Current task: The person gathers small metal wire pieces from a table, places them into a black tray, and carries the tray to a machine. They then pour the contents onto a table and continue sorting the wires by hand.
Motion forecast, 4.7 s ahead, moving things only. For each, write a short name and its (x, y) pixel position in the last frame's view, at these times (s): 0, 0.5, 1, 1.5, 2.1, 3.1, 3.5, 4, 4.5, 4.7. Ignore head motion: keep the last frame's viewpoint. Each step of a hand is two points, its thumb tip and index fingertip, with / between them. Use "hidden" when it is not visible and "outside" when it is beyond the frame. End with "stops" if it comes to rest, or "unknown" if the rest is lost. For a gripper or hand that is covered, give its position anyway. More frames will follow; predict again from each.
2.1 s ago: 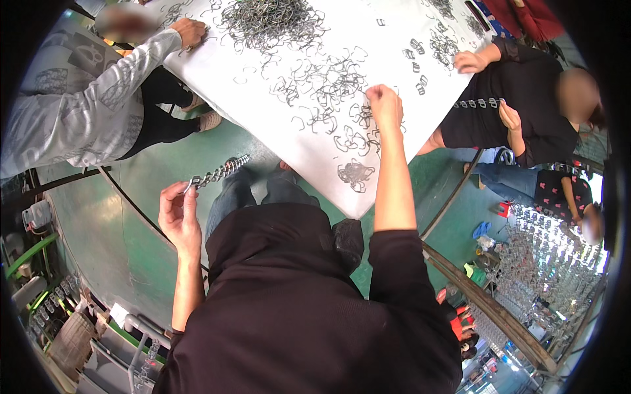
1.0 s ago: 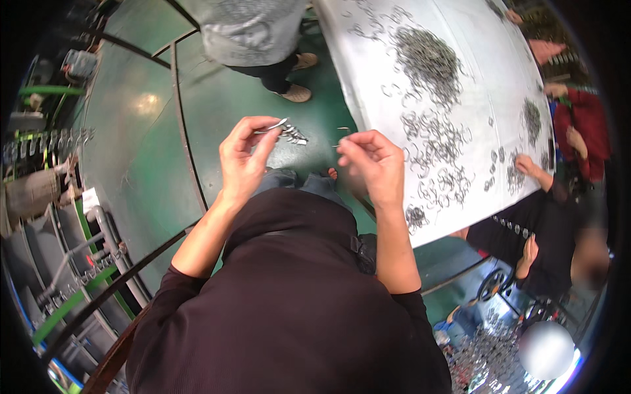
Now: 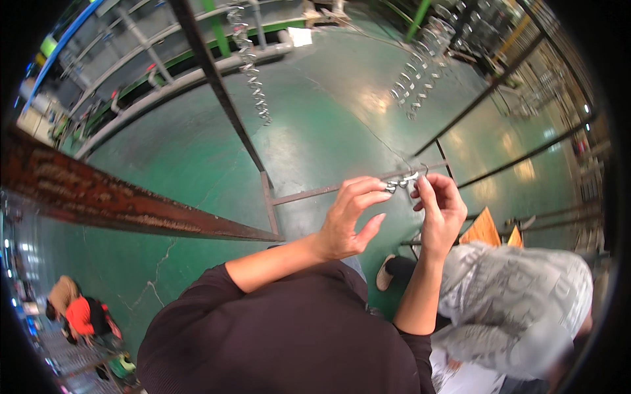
chain of linked metal hooks and buckles: (402, 182) (328, 84) (256, 33) (232, 11) (230, 47) (230, 47) hidden hidden hidden hidden
single wire hook: (423, 171) outside hidden hidden hidden hidden hidden hidden hidden hidden
left hand: (380, 216)/(387, 194) (300, 212)/(291, 198) (270, 238)/(251, 233) (257, 241)/(236, 239) (262, 252)/(242, 250) (254, 326)/(259, 330) outside outside outside outside
right hand: (423, 180)/(423, 178) outside unknown

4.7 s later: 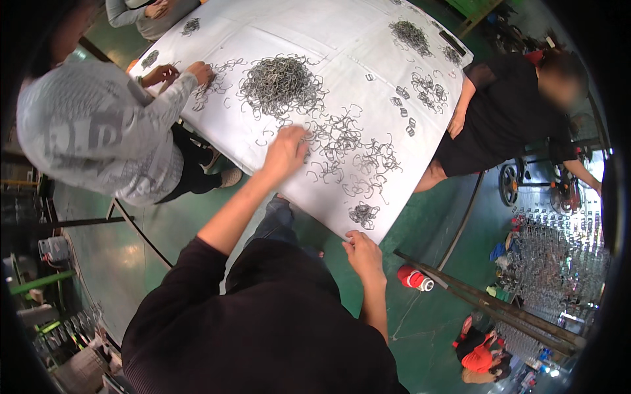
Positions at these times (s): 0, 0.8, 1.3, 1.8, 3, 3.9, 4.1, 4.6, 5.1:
loose spread of wire hooks: (345, 150) (338, 143) (324, 145) (315, 107) hidden hidden hidden hidden hidden
small bunch of wire hooks: (364, 215) (364, 215) (364, 215) (364, 215) (364, 215) (364, 215) (368, 206) (367, 196) (365, 185)
left hand: (304, 145)/(307, 135) (295, 156)/(312, 153) (343, 202)/(364, 200) (322, 131)/(332, 118) (293, 148)/(309, 139) (321, 85)/(318, 79) (323, 112)/(326, 106) (335, 163)/(340, 160) (346, 170)/(353, 182)
right hand: (346, 243)/(350, 235) (358, 138)/(374, 132) (395, 181)/(395, 175) (372, 169)/(371, 163) (366, 161)/(365, 159) (383, 221)/(392, 220) (360, 207)/(383, 208) (353, 197)/(359, 201) (359, 174)/(361, 181)

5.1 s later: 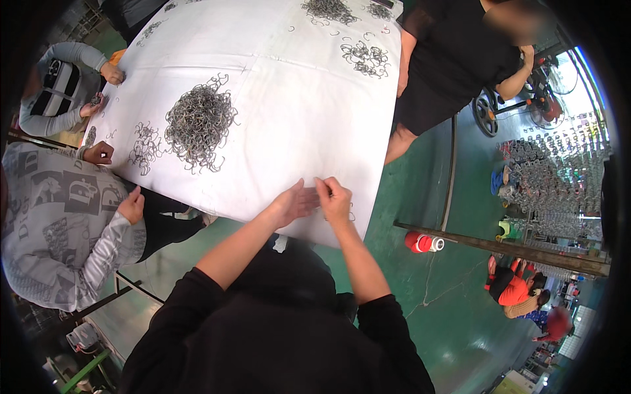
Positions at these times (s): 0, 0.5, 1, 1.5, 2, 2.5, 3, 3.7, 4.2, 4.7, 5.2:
small bunch of wire hooks: (326, 194) (294, 193) (296, 193) (297, 195) (285, 191) (272, 197) (294, 201) (289, 197) (307, 185) (306, 189) (306, 193)
left hand: (303, 181)/(317, 189) (293, 175)/(305, 175) (296, 173)/(311, 182) (298, 176)/(314, 184) (286, 171)/(302, 176) (269, 180)/(286, 181) (295, 182)/(310, 186) (287, 178)/(304, 180) (303, 160)/(316, 167) (330, 182)/(326, 181) (290, 188)/(292, 180)
right hand: (317, 181)/(322, 188) (331, 182)/(335, 182) (328, 199)/(330, 193) (331, 206)/(334, 201) (337, 212)/(339, 211) (344, 195)/(349, 196) (332, 210)/(337, 209) (333, 201)/(338, 201) (327, 162)/(306, 161) (321, 174)/(311, 167) (318, 169)/(305, 168)

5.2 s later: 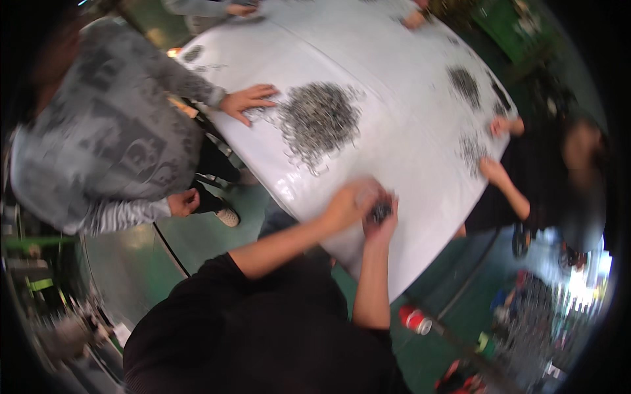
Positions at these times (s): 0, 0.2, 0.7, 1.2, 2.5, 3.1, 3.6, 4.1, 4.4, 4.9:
small bunch of wire hooks: (380, 210) (374, 173) (323, 100) (256, 45) (249, 3) (271, 10) hidden hidden hidden hidden
tangled handful of wire hooks: (193, 53) (193, 53) (193, 53) (193, 53) (193, 53) (193, 53) (193, 53) (195, 61) (205, 57) (295, 50)
left hand: (374, 196)/(378, 192) (334, 142)/(342, 142) (322, 87)/(336, 88) (249, 36)/(261, 31) outside (269, 5)/(268, 4) (259, 1)/outside (206, 54)/(192, 58) (215, 53)/(211, 52) (306, 54)/(305, 48)
right hand: (396, 199)/(389, 192) (392, 165)/(386, 149) (320, 78)/(317, 80) (354, 83)/(354, 79) (406, 161)/(404, 161) (406, 162)/(405, 163) (410, 159)/(410, 159) (415, 161)/(414, 162) (413, 161)/(413, 162) (406, 160)/(405, 160)

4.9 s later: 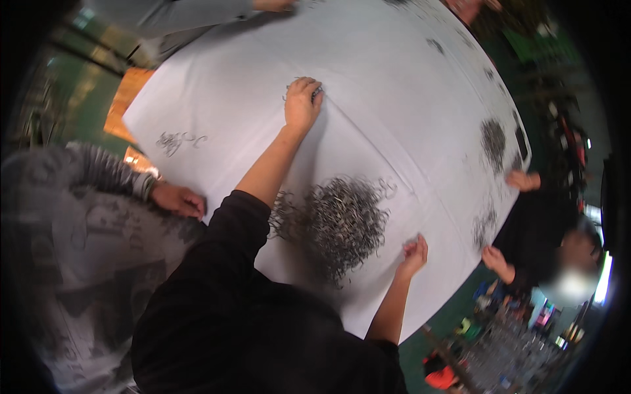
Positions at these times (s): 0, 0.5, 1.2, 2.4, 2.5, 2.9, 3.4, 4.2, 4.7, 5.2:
tangled handful of wire hooks: (305, 92) (389, 141) (390, 145) (418, 258) (411, 278) (402, 290) (402, 290) (399, 295) (408, 308) (405, 301)
left hand: (319, 94)/(318, 85) (410, 157)/(415, 155) (373, 118)/(372, 99) (405, 165)/(414, 150) (416, 178)/(425, 163) (392, 269)/(407, 262) (330, 279)/(353, 276) (347, 310)/(356, 307) (368, 281)/(373, 275) (394, 267)/(406, 263)
right hand: (421, 239)/(419, 235) (417, 237)/(414, 233) (367, 165)/(403, 131) (405, 254)/(408, 252) (397, 272)/(402, 269) (421, 254)/(425, 250) (400, 220)/(402, 221) (376, 286)/(383, 278) (407, 278)/(408, 274) (392, 285)/(396, 281)

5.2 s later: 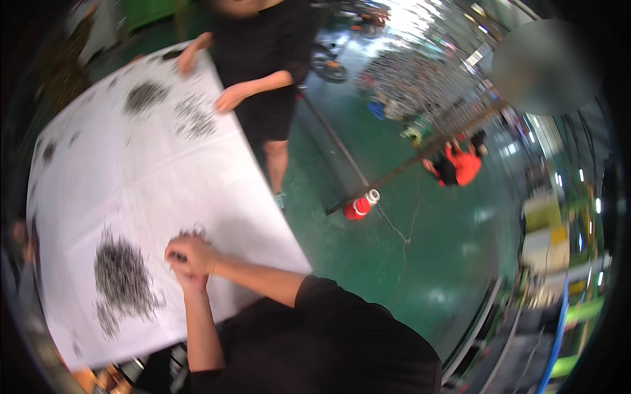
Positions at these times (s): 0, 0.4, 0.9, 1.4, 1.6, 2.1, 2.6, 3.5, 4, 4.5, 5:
tangled handful of wire hooks: (183, 253) (188, 244) (178, 268) (171, 287) (177, 290) (180, 288) (183, 282) (172, 277) (170, 281) (171, 278) (172, 292)
left hand: (172, 248)/(181, 231) (173, 228)/(182, 210) (175, 235)/(185, 219) (161, 278)/(165, 267) (166, 281)/(172, 269) (169, 278)/(178, 266) (172, 271)/(181, 259) (164, 272)/(170, 261) (163, 277)/(169, 266) (164, 270)/(168, 260) (163, 284)/(171, 274)
right hand: (172, 261)/(172, 254) (178, 249)/(179, 246) (176, 257)/(175, 249) (211, 236)/(212, 227) (204, 239)/(202, 226) (203, 240)/(200, 234) (197, 254)/(196, 249) (188, 229)/(187, 223) (175, 259)/(175, 256) (184, 242)/(185, 239) (190, 254)/(186, 251)

